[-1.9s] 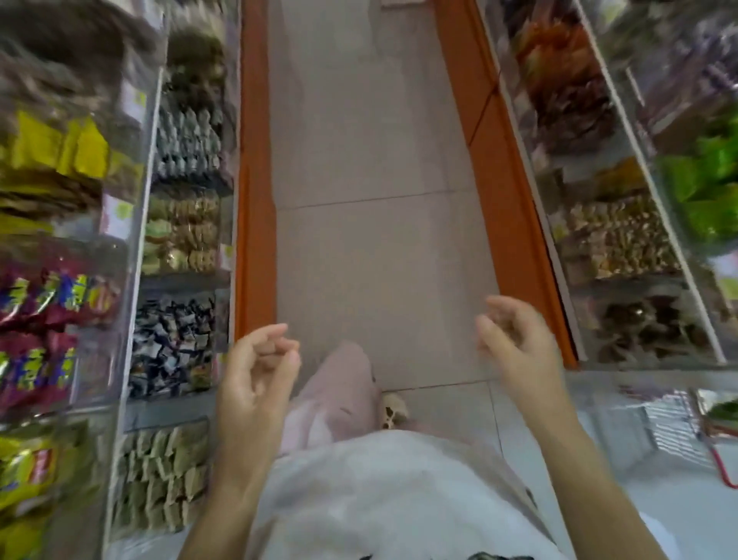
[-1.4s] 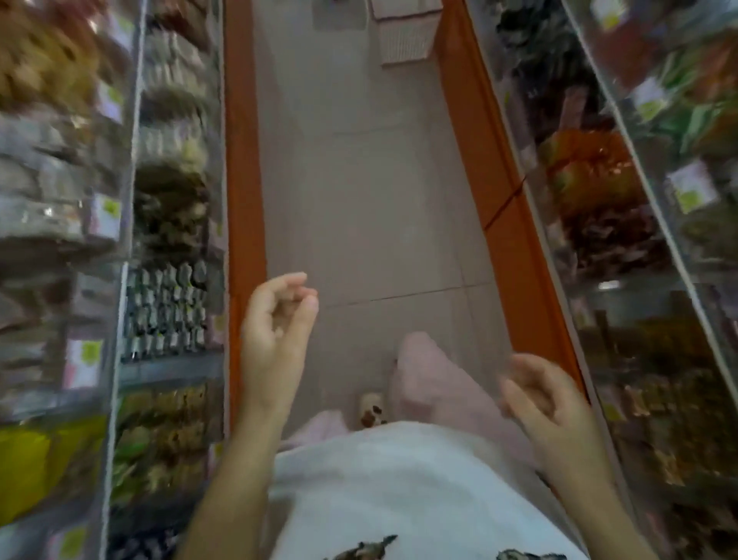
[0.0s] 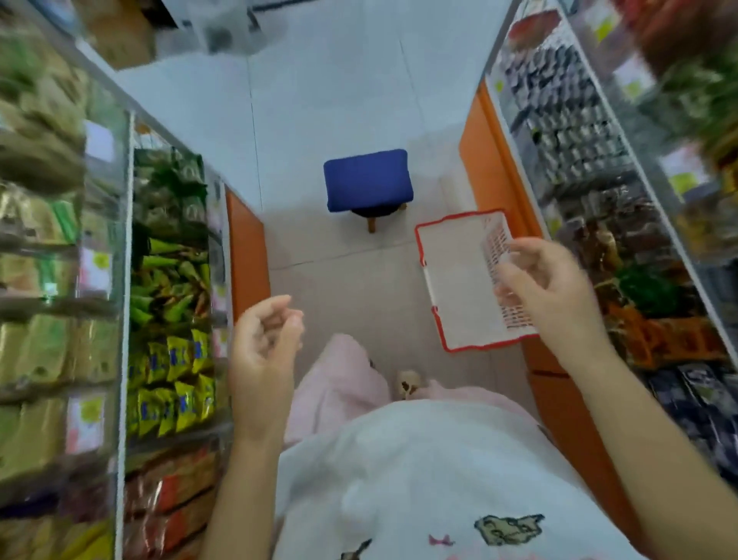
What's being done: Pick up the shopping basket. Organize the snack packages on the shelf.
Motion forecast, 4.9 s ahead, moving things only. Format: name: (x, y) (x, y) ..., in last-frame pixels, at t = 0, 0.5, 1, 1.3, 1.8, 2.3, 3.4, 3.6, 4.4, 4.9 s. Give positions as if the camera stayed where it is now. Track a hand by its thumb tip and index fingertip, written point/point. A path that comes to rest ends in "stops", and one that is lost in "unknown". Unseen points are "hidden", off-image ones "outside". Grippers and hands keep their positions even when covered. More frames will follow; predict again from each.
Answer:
left hand: (292, 315)/(290, 296) outside outside (503, 31)/(514, 22) (511, 49)/(523, 45) (511, 41)/(519, 40) (498, 59)/(507, 63) (498, 60)/(509, 62) (504, 56)/(509, 65) (500, 67)/(512, 64)
right hand: (501, 261)/(503, 240) (458, 143)/(468, 126) (536, 39)/(545, 34) (523, 57)/(531, 58) (510, 66)/(516, 63) (510, 66)/(515, 67) (507, 74)/(512, 74) (512, 87)/(513, 87) (516, 92)/(513, 86) (507, 83)/(508, 76)

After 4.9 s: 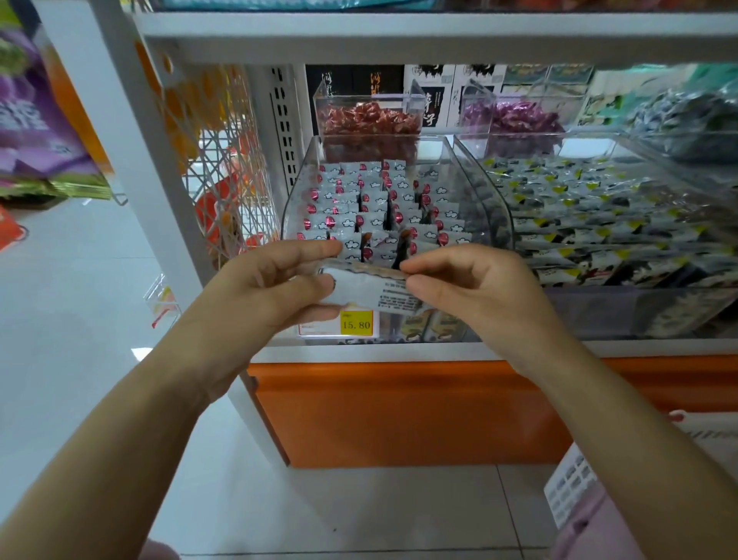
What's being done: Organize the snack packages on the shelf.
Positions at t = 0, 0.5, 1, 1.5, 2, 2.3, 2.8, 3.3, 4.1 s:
grey and yellow cartoon snack packet: (367, 286) (383, 280) (373, 301) (379, 303) (373, 286) (365, 270) (347, 230) (304, 275) (305, 277)
left hand: (331, 281)/(351, 246) (374, 261)/(360, 259) (346, 272)/(326, 301) (337, 276)/(361, 282) (330, 262)/(348, 245) (321, 247)/(341, 259) (264, 207)/(270, 194) (270, 223)/(292, 201) (270, 217)/(283, 192)
right hand: (404, 280)/(397, 265) (413, 253)/(412, 267) (403, 263)/(397, 280) (411, 266)/(407, 277) (411, 268)/(394, 281) (422, 238)/(398, 259) (379, 201)/(379, 186) (290, 261)/(304, 260) (316, 186)/(317, 194)

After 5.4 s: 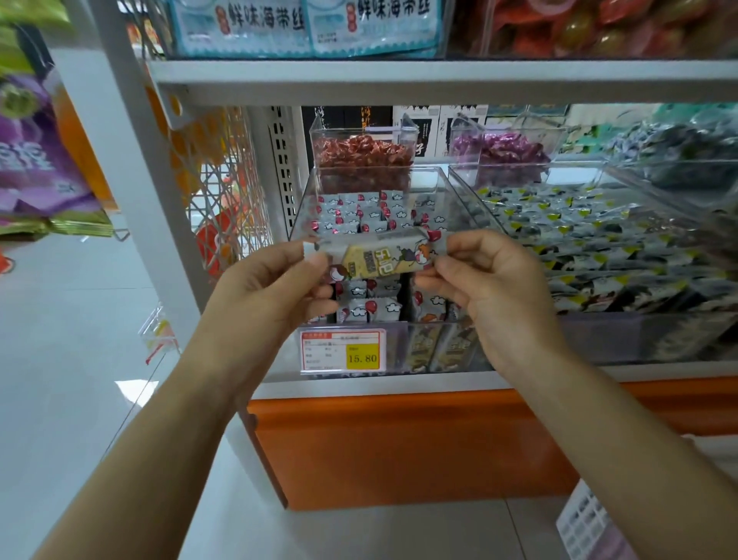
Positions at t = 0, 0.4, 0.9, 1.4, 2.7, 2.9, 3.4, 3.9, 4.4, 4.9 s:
grey and yellow cartoon snack packet: (375, 255) (371, 269) (387, 285) (371, 301) (388, 245) (352, 251) (319, 289) stops
grey and yellow cartoon snack packet: hidden hidden hidden hidden hidden hidden hidden (314, 272) (367, 242) (367, 249)
left hand: (327, 262)/(345, 254) (337, 273)/(340, 228) (363, 280)/(364, 260) (340, 266)/(337, 297) (305, 299)/(306, 290) (308, 309)/(307, 306) (285, 289)/(295, 281) (258, 279)/(286, 255) (301, 249)/(304, 226) (292, 232)/(311, 267)
right hand: (436, 261)/(435, 246) (414, 254)/(410, 250) (420, 248)/(417, 266) (403, 262)/(398, 277) (415, 229)/(410, 234) (345, 229)/(361, 236) (303, 279)/(312, 292) (299, 266)/(305, 261) (428, 214)/(419, 222) (428, 263)/(419, 241)

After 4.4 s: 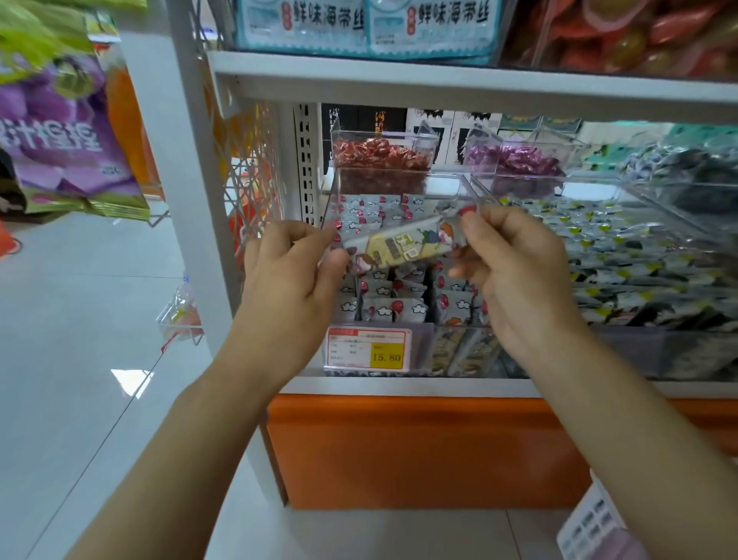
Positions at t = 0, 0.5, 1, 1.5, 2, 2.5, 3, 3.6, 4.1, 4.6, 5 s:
grey and yellow cartoon snack packet: (401, 242) (406, 248) (415, 251) (410, 266) (420, 287) (415, 292) (415, 282) (417, 234) (344, 248) (340, 267) (340, 267)
left hand: (336, 245)/(338, 223) (330, 227)/(347, 262) (344, 258)/(372, 226) (368, 257)/(372, 230) (404, 275)/(384, 273) (386, 262)/(378, 286) (363, 251)/(384, 251) (335, 263)/(336, 252) (322, 267)/(331, 252) (324, 265)/(323, 217) (319, 262)/(322, 215)
right hand: (463, 218)/(454, 226) (463, 266)/(453, 244) (472, 253)/(472, 242) (449, 259)/(439, 245) (447, 257)/(449, 266) (441, 262)/(438, 271) (457, 273)/(440, 280) (435, 224)/(431, 217) (320, 254)/(342, 241) (344, 222)/(337, 229) (340, 207)/(343, 212)

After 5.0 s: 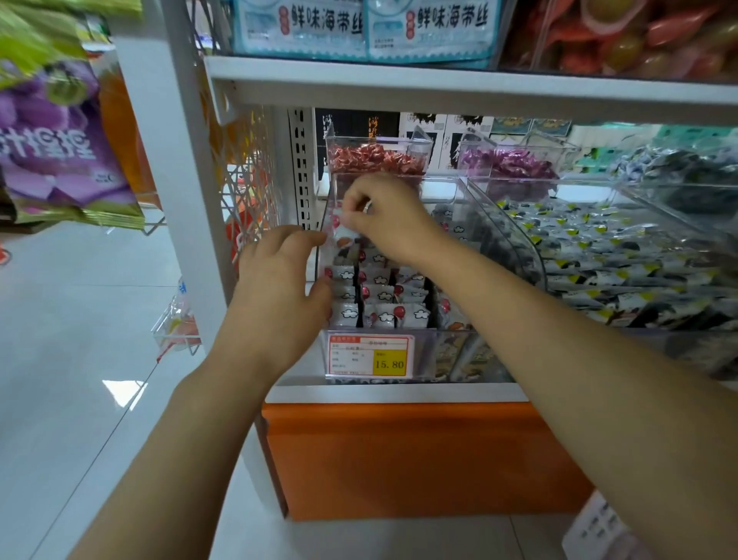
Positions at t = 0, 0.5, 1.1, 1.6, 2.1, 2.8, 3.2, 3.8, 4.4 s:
grey and yellow cartoon snack packet: (345, 237) (419, 250) (425, 259) (428, 270) (422, 295) (441, 233) (401, 224) (341, 257) hidden
left hand: (319, 269)/(322, 221) (370, 241)/(363, 214) (364, 247)/(382, 254) (395, 272)/(396, 232) (398, 261)/(405, 271) (363, 247)/(341, 193) (356, 266)/(343, 236) (342, 265)/(338, 214) (349, 278)/(329, 209)
right hand: (339, 214)/(343, 218) (476, 230)/(467, 236) (478, 259)/(481, 250) (461, 255)/(455, 251) (452, 258)/(446, 271) (469, 236)/(476, 212) (412, 206)/(434, 197) (326, 253)/(335, 245) (341, 238)/(344, 236)

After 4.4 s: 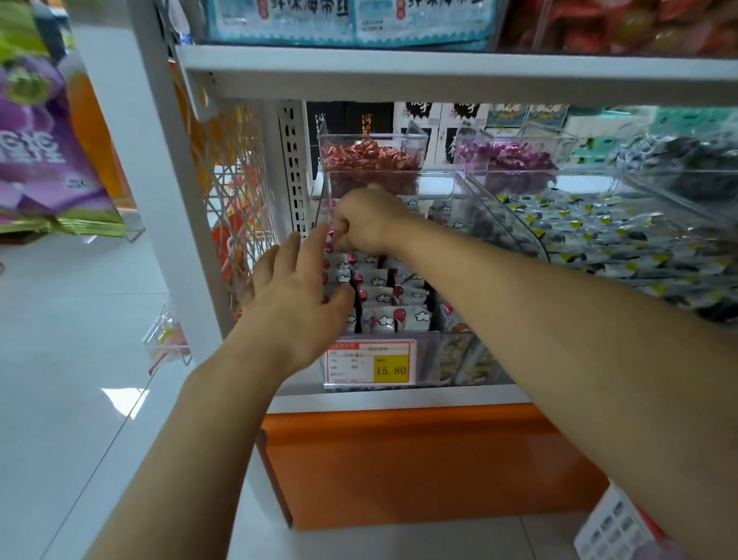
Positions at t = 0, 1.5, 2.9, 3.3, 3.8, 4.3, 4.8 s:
grey and yellow cartoon snack packet: (338, 241) (465, 243) (457, 287) (453, 243) (479, 221) (487, 226) (384, 210)
left hand: (346, 280)/(322, 208) (382, 252)/(398, 246) (399, 250)/(405, 275) (344, 211)/(351, 207) (400, 223)/(374, 206) (397, 240)/(364, 213) (389, 262)/(359, 257)
right hand: (336, 238)/(339, 236) (497, 251)/(495, 237) (459, 255)/(444, 266) (458, 252)/(459, 220) (479, 205)/(489, 190) (481, 206)/(491, 193) (371, 192)/(385, 184)

